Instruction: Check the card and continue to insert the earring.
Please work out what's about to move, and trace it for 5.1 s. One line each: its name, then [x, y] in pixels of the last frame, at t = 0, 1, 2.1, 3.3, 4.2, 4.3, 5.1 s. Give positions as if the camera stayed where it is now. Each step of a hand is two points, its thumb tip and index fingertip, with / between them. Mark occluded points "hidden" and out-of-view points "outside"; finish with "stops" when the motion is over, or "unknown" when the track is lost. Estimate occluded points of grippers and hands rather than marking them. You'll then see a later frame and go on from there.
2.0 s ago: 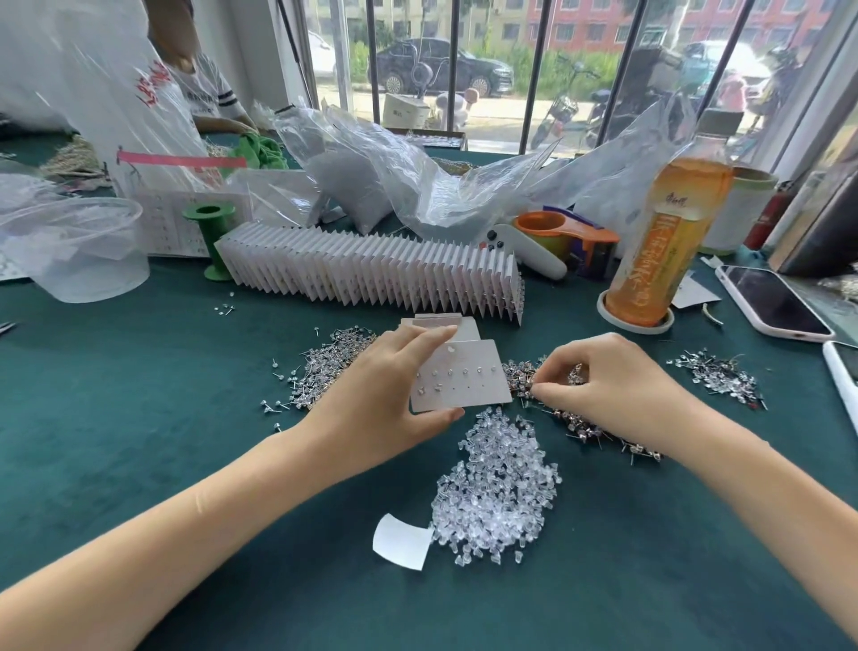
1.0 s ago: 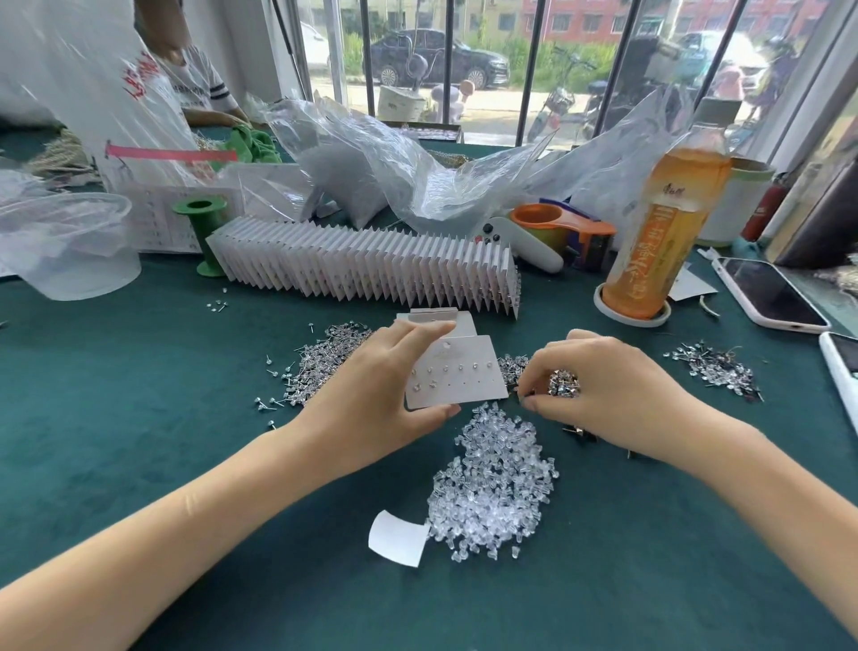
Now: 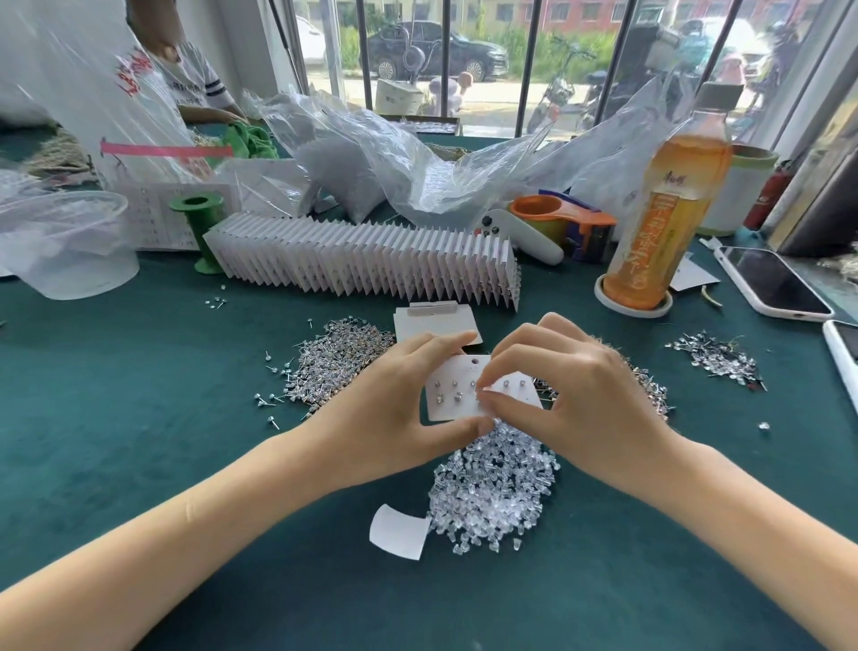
white earring display card: [472, 388] [476, 382] [487, 407] [502, 392] [555, 368] [559, 369] [556, 384]
silver stud earring: [479, 392] [475, 393] [491, 421] [499, 408] hidden hidden hidden
silver stud earring: hidden [585, 430] [507, 407] hidden hidden hidden hidden
left hand: [497, 426]/[483, 327] [490, 420]/[474, 325] [502, 449]/[500, 342] [508, 445]/[503, 321] [452, 380]/[451, 378] [456, 411]/[456, 410] [460, 438]/[465, 436]
right hand: [480, 398]/[487, 390] [585, 441]/[593, 437] [516, 418]/[528, 420] [507, 410]/[492, 399] [551, 394]/[548, 354] [555, 396]/[552, 357] [558, 406]/[553, 367]

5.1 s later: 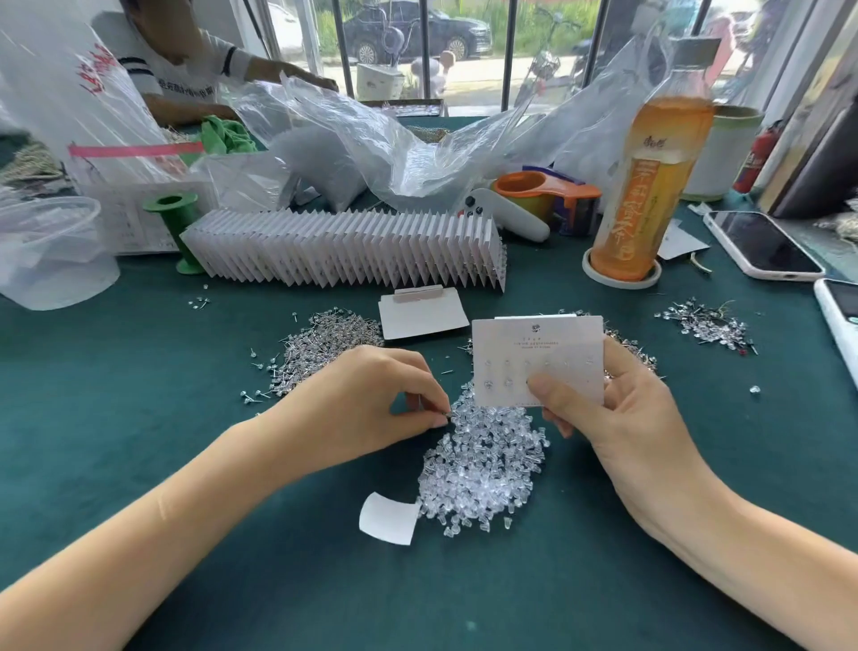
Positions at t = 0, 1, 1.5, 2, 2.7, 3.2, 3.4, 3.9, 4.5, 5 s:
white earring display card: [538, 361] [525, 372] [462, 467] [459, 487] [464, 480] [468, 477] [477, 462] [473, 467] [471, 473] [470, 460]
clear plastic earring back: [449, 420] [414, 394] [460, 415] [472, 439] [485, 440] [490, 439] [496, 422] [489, 427] [488, 432] hidden
left hand: [448, 421]/[452, 419] [408, 388]/[420, 388] [461, 405]/[465, 407] [473, 431]/[477, 435] [485, 431]/[493, 432] [489, 430]/[496, 431] [496, 420]/[503, 421] [492, 420]/[497, 425] [490, 424]/[491, 430] [494, 412]/[500, 414]
right hand: [539, 382]/[534, 344] [527, 404]/[529, 359] [507, 428]/[489, 432] [500, 442]/[482, 451] [503, 435]/[484, 448] [504, 430]/[487, 443] [506, 419]/[493, 426] [504, 420]/[486, 427] [503, 423]/[484, 432] [501, 419]/[491, 429]

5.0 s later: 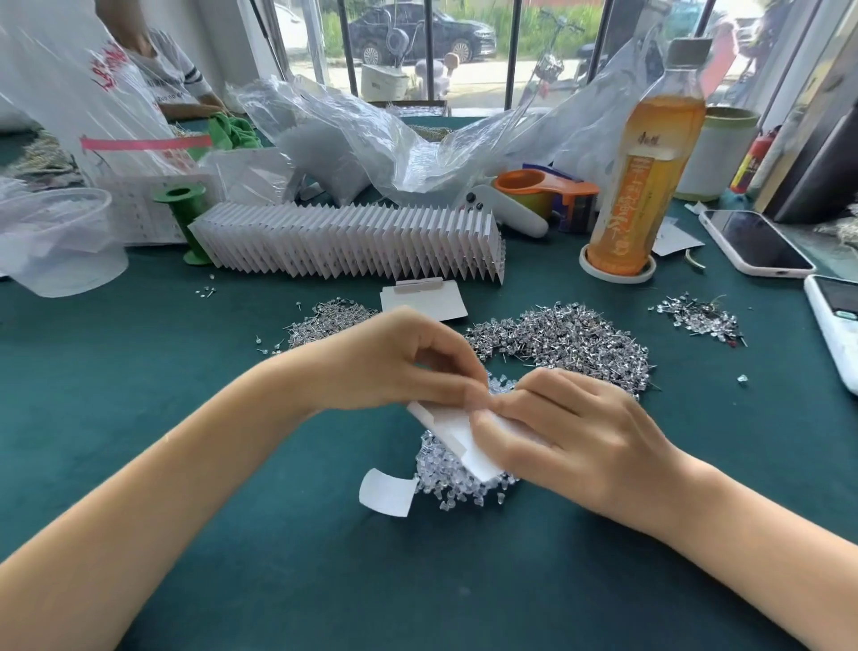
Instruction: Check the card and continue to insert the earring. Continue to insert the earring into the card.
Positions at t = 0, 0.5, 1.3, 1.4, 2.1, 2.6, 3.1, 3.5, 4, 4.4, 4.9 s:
white earring display card: [464, 436] [543, 329] [535, 338] [536, 337] [530, 341] [529, 342] [467, 410] [450, 460] stops
clear plastic earring back: hidden hidden hidden hidden [434, 398] [439, 400] [434, 369] [483, 413] [487, 424] hidden hidden
left hand: [487, 391]/[493, 394] [442, 390]/[446, 382] [430, 390]/[436, 388] [438, 401]/[442, 396] [422, 397]/[435, 394] [430, 402]/[435, 400] [429, 380]/[432, 367] [480, 414]/[492, 406] [487, 423]/[498, 421] [497, 424]/[503, 427] [499, 418]/[498, 423]
right hand: [494, 399]/[484, 406] [537, 347]/[549, 326] [532, 353]/[538, 329] [532, 355]/[537, 330] [531, 358]/[536, 334] [525, 361]/[529, 334] [513, 390]/[496, 394] [490, 415]/[469, 430] [488, 417]/[468, 430] stops

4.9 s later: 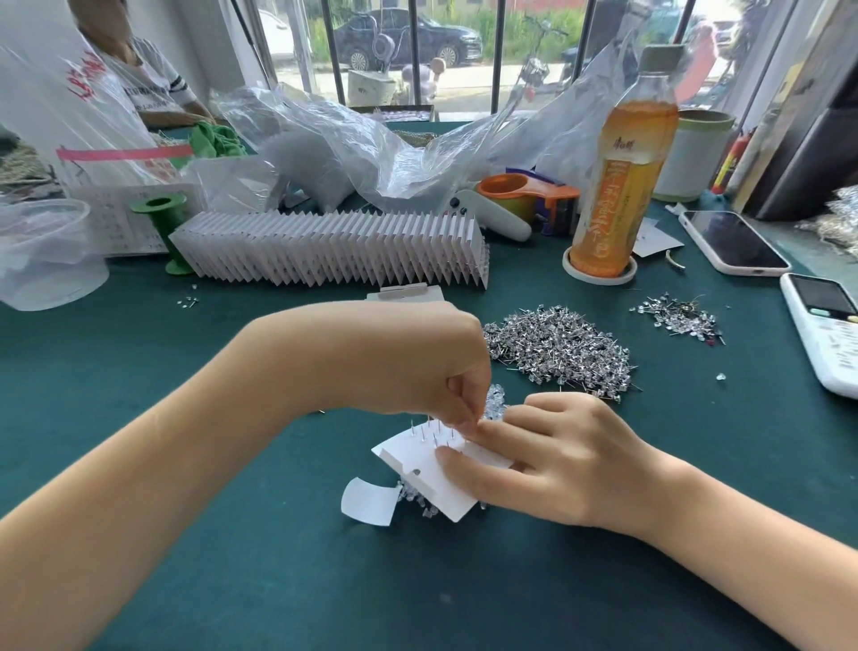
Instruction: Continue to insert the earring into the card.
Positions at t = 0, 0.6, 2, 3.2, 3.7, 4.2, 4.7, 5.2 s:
white earring display card: [432, 466] [432, 455] [431, 459] [427, 420] [481, 343] [471, 360] [479, 381] [486, 381]
silver stud earring: hidden hidden hidden hidden hidden [457, 376] [466, 394] [473, 395]
silver stud earring: hidden hidden hidden hidden hidden [475, 374] [483, 392] [492, 393]
silver stud earring: hidden hidden hidden hidden hidden [559, 390] [535, 352] [505, 378]
left hand: [481, 425]/[480, 429] [478, 417]/[478, 422] [479, 422]/[483, 427] [488, 377]/[480, 386] [505, 389]/[498, 285] [491, 405]/[489, 295] [497, 424]/[505, 310] [507, 425]/[504, 299]
right hand: [471, 430]/[451, 443] [472, 424]/[458, 436] [471, 421]/[453, 432] [471, 401]/[453, 408] [504, 333]/[486, 332] [553, 382]/[578, 392] [527, 353]/[534, 358] [500, 377]/[502, 382]

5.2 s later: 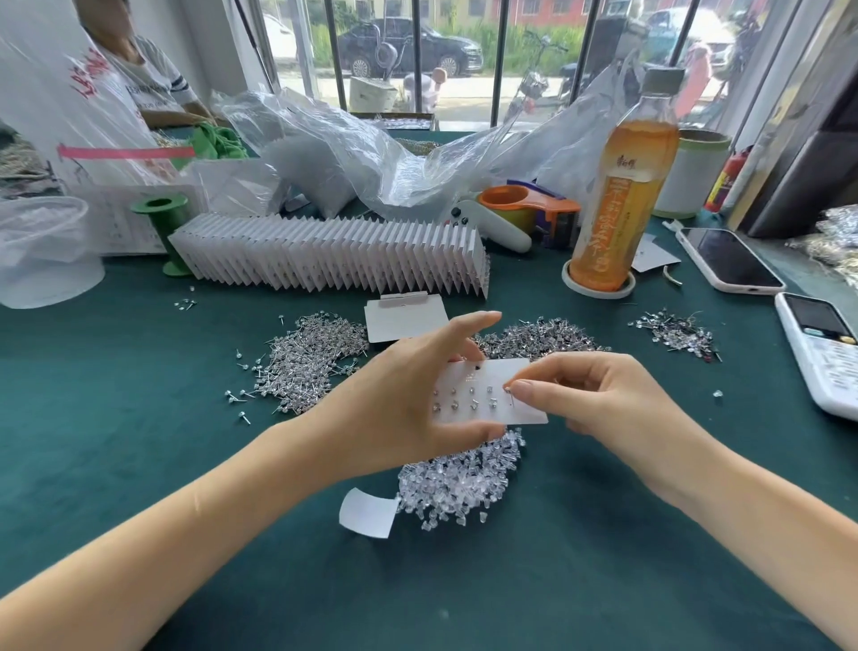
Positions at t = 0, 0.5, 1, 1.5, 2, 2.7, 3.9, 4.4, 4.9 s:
white earring display card: [488, 392] [487, 391] [487, 387] [471, 385] [461, 391] [461, 398] [469, 393] [465, 383] [504, 344]
silver stud earring: [475, 405] [473, 403] [472, 399] [459, 397] [448, 403] [447, 410] [455, 407] [457, 401] [491, 362]
silver stud earring: [493, 404] [492, 402] [490, 397] [476, 396] [467, 402] [466, 408] [475, 404] [477, 401] [509, 368]
silver stud earring: [507, 389] [509, 390] [508, 397] [494, 395] [484, 401] [481, 408] [493, 404] hidden hidden
silver stud earring: hidden hidden hidden [549, 387] [548, 380] [521, 387] hidden hidden hidden
left hand: [508, 436]/[507, 310] [508, 434]/[506, 306] [506, 429]/[503, 303] [494, 430]/[494, 303] [484, 433]/[483, 316] [481, 439]/[484, 322] [486, 439]/[482, 315] [481, 417]/[474, 305] [423, 418]/[425, 412]
right hand: [502, 388]/[504, 393] [518, 388]/[501, 386] [520, 373]/[528, 354] [551, 392]/[557, 379] [550, 391]/[555, 383] [528, 399]/[527, 395] [491, 391]/[485, 387] [495, 401]/[493, 379] [531, 368]/[534, 346]

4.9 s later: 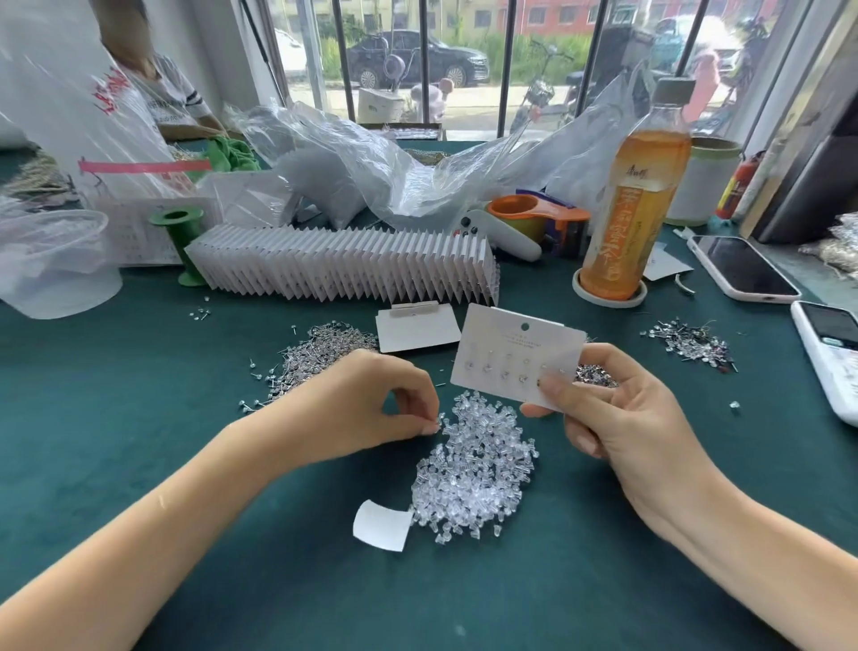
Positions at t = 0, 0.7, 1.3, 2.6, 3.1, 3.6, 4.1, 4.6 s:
white earring display card: [517, 356] [474, 406] [446, 485] [445, 485] [443, 489] [443, 487] [447, 488] [440, 476]
clear plastic earring back: [441, 423] [461, 432] [483, 442] [480, 449] [481, 455] [478, 453] hidden hidden
left hand: [435, 430]/[437, 424] [425, 410]/[436, 401] [479, 440]/[491, 440] [480, 442]/[489, 446] [479, 448]/[490, 452] [480, 448]/[487, 451] [482, 454]/[486, 458] [433, 371]/[437, 374]
right hand: [546, 381]/[548, 358] [527, 411]/[526, 402] [504, 446]/[483, 456] [506, 450]/[478, 460] [502, 453]/[483, 456] stops

